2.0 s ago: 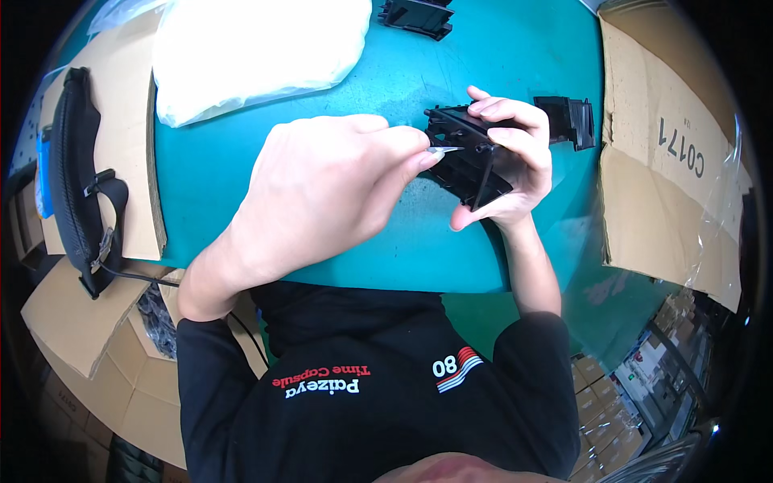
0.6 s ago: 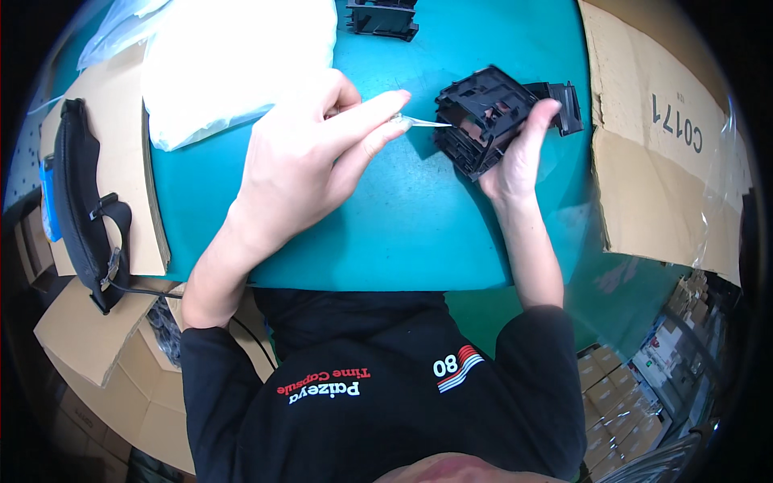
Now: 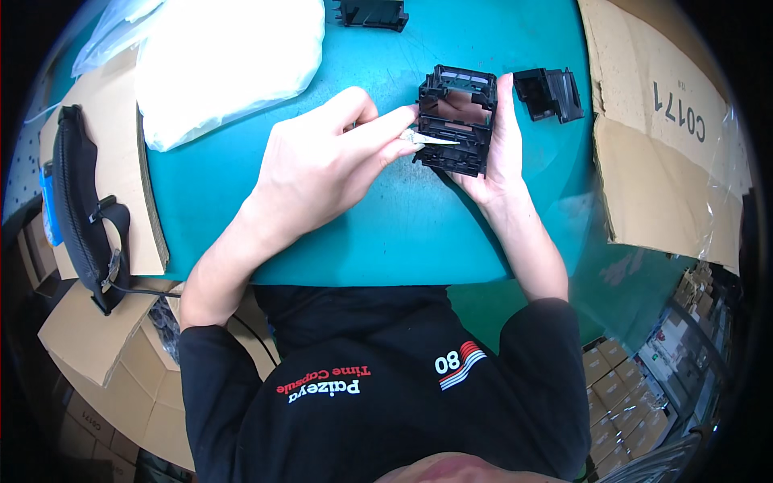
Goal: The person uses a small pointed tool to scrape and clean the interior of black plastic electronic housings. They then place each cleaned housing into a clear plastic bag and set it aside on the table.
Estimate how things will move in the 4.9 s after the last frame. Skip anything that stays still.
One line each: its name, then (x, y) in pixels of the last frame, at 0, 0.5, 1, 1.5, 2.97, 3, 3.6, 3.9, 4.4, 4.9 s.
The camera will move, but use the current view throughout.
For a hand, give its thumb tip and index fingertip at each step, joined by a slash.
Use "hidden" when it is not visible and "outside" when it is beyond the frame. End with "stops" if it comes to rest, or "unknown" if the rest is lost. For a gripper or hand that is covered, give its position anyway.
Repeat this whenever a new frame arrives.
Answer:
small pointed scraping knife: (411, 136) (411, 142) (413, 149) (402, 126) (414, 196) (414, 197) (413, 199) (370, 176) (323, 169) (362, 197)
black plastic housing: (457, 121) (455, 125) (451, 132) (462, 115) (449, 130) (449, 130) (451, 132) (440, 122) (442, 139) (449, 154)
left hand: (395, 147)/(409, 111) (395, 150)/(404, 120) (397, 157)/(401, 127) (394, 137)/(400, 104) (408, 186)/(452, 148) (409, 184)/(453, 150) (407, 184)/(448, 153) (417, 197)/(409, 92) (405, 190)/(391, 87) (391, 194)/(418, 152)
right hand: (516, 76)/(433, 87) (515, 76)/(425, 87) (506, 76)/(430, 96) (520, 74)/(436, 79) (499, 82)/(407, 96) (499, 83)/(406, 97) (495, 85)/(405, 100) (445, 126)/(443, 71) (433, 182)/(487, 62) (424, 206)/(468, 104)

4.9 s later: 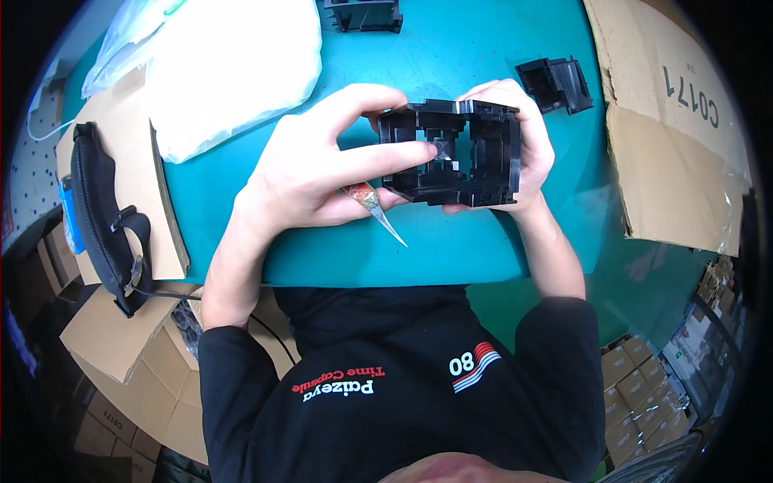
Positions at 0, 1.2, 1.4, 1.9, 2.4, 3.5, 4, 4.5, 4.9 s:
small pointed scraping knife: (367, 200) (358, 204) (369, 206) (368, 208) (324, 189) (303, 142) (352, 110) (355, 50) (360, 124)
black plastic housing: (451, 153) (454, 162) (454, 163) (453, 163) (467, 144) (448, 88) (370, 61) (360, 13) (355, 19)
black plastic housing: (554, 85) (554, 85) (554, 85) (554, 85) (554, 85) (554, 85) (554, 85) (501, 98) (509, 95)
left hand: (396, 196)/(420, 152) (382, 200)/(403, 152) (388, 199)/(416, 150) (395, 206)/(417, 147) (395, 187)/(378, 124) (347, 151)/(330, 114) (348, 100)/(360, 27) (341, 41)/(338, 15) (370, 101)/(360, 98)
right hand: (430, 206)/(465, 100) (429, 214)/(467, 111) (427, 212)/(468, 112) (428, 211)/(470, 112) (444, 198)/(495, 99) (439, 134)/(481, 54) (518, 81)/(552, 39) (508, 70)/(522, 86) (523, 119)/(527, 42)

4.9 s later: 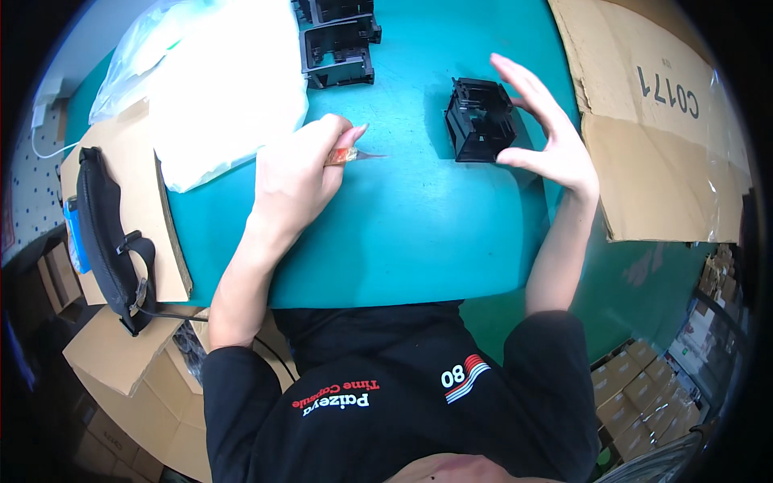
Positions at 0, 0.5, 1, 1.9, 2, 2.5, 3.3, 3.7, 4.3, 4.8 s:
small pointed scraping knife: (347, 156) (360, 130) (379, 144) (383, 169) (382, 171) (380, 170) (386, 154) (386, 167) (380, 171) (383, 159)
black plastic housing: (479, 120) (484, 89) (438, 138) (434, 144) stops
left hand: (355, 134)/(346, 132) (362, 148)/(358, 112) (371, 160)/(375, 136) (369, 179)/(384, 151) (368, 180)/(383, 152) (371, 177)/(374, 158) (373, 165)/(371, 152) (376, 177)/(374, 163) (370, 179)/(371, 165) (370, 167)/(371, 156)
right hand: (495, 140)/(494, 67) (482, 118)/(505, 58) (413, 174)/(431, 100) (403, 177)/(418, 113) stops

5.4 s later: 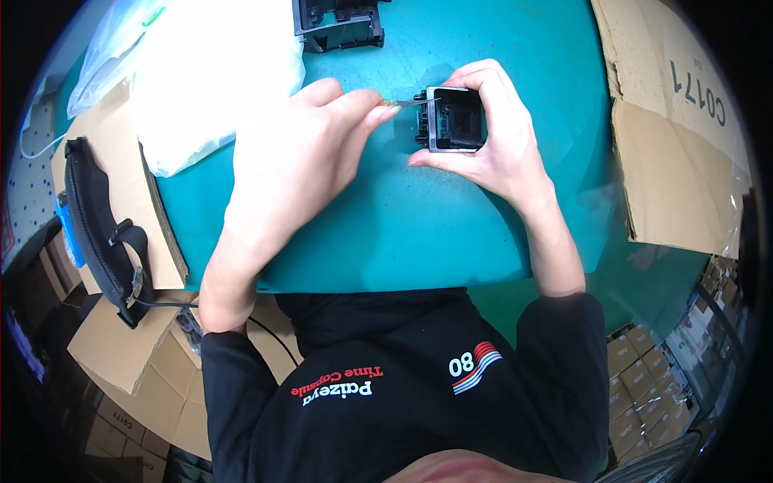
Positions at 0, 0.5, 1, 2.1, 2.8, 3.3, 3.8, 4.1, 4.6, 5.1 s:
small pointed scraping knife: (389, 105) (390, 94) (356, 92) (398, 143) (403, 148) (392, 146) (384, 147) (390, 150) (396, 152) (392, 158)
black plastic housing: (452, 120) (452, 119) (448, 117) (437, 174) (438, 173) (445, 149) (442, 142) (439, 143) stops
left hand: (375, 115)/(371, 105) (383, 104)/(373, 97) (348, 96)/(346, 84) (380, 147)/(412, 109) (377, 156)/(409, 118) (360, 157)/(376, 126) (368, 159)/(371, 136) (371, 161)/(375, 142) (376, 165)/(380, 146) (377, 172)/(371, 157)
right hand: (414, 157)/(451, 88) (414, 156)/(452, 85) (421, 148)/(443, 75) (471, 223)/(434, 106) (469, 223)/(433, 107) (430, 226)/(470, 104) (417, 210)/(459, 114) (414, 201)/(442, 122) (414, 198)/(440, 122) (413, 199)/(426, 125)

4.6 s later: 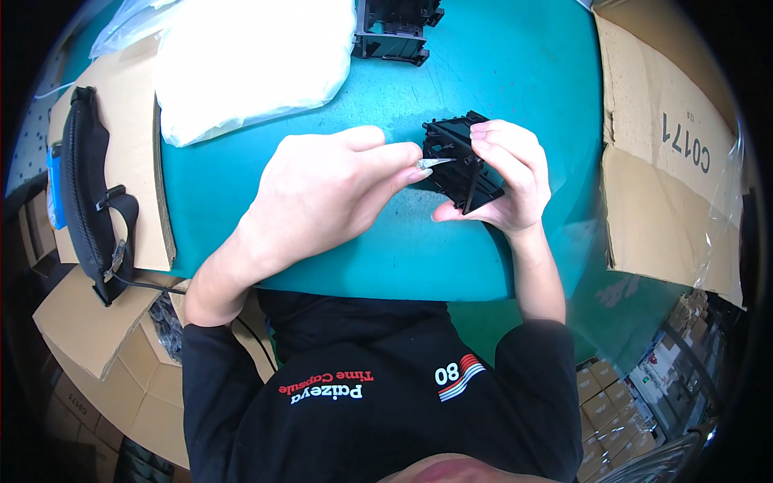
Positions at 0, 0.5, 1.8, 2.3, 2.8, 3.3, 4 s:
small pointed scraping knife: (424, 164) (417, 169) (427, 141) (430, 166) (430, 169) (426, 166) (376, 189)
black plastic housing: (463, 162) (457, 166) (484, 146) (472, 161) (473, 164) (494, 153) (476, 171)
left hand: (403, 173)/(410, 156) (400, 180)/(398, 165) (405, 150)/(426, 117) (413, 174)/(435, 140) (416, 177)/(431, 145) (423, 188)/(420, 141) (421, 206)/(431, 120)
right hand: (429, 210)/(471, 143) (425, 211)/(456, 144) (550, 109)/(465, 98) (544, 114)/(449, 105) (548, 126)/(448, 110) (549, 156)/(486, 92) (459, 206)/(495, 126)

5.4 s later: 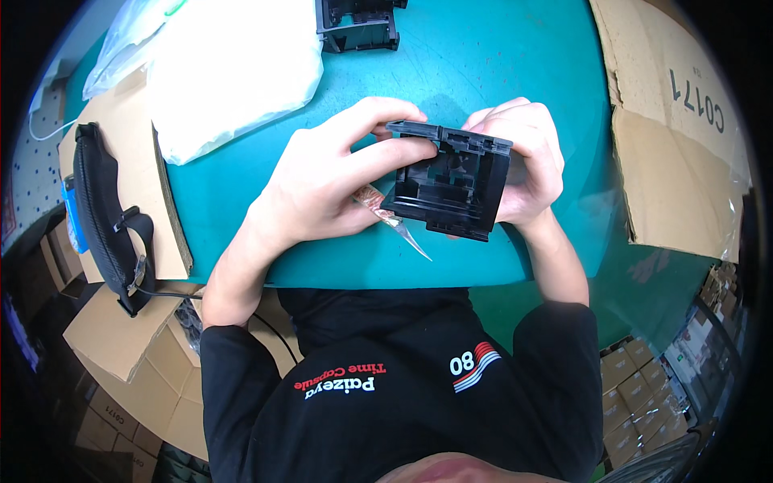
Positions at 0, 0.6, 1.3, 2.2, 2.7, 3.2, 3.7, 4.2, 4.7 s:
small pointed scraping knife: (379, 206) (377, 230) (329, 149) (393, 162) (392, 163) (387, 153) (392, 157) hidden hidden
black plastic housing: (448, 180) (467, 187) (496, 158) (497, 191) (492, 191) (487, 183) (489, 184) (488, 183) (482, 190)
left hand: (382, 190)/(420, 150) (398, 197)/(398, 171) (382, 144)/(361, 138) (402, 175)/(410, 151) (405, 173)/(414, 150) (397, 168)/(406, 142) (409, 170)/(415, 144) (409, 171)/(414, 160) (409, 179)/(431, 167)
right hand: (433, 204)/(477, 130) (444, 213)/(490, 132) (476, 181)/(544, 120) (519, 185)/(541, 160) (507, 193)/(539, 160) (503, 184)/(535, 157) (499, 186)/(535, 157) (480, 196)/(533, 157) (482, 197)/(519, 163)

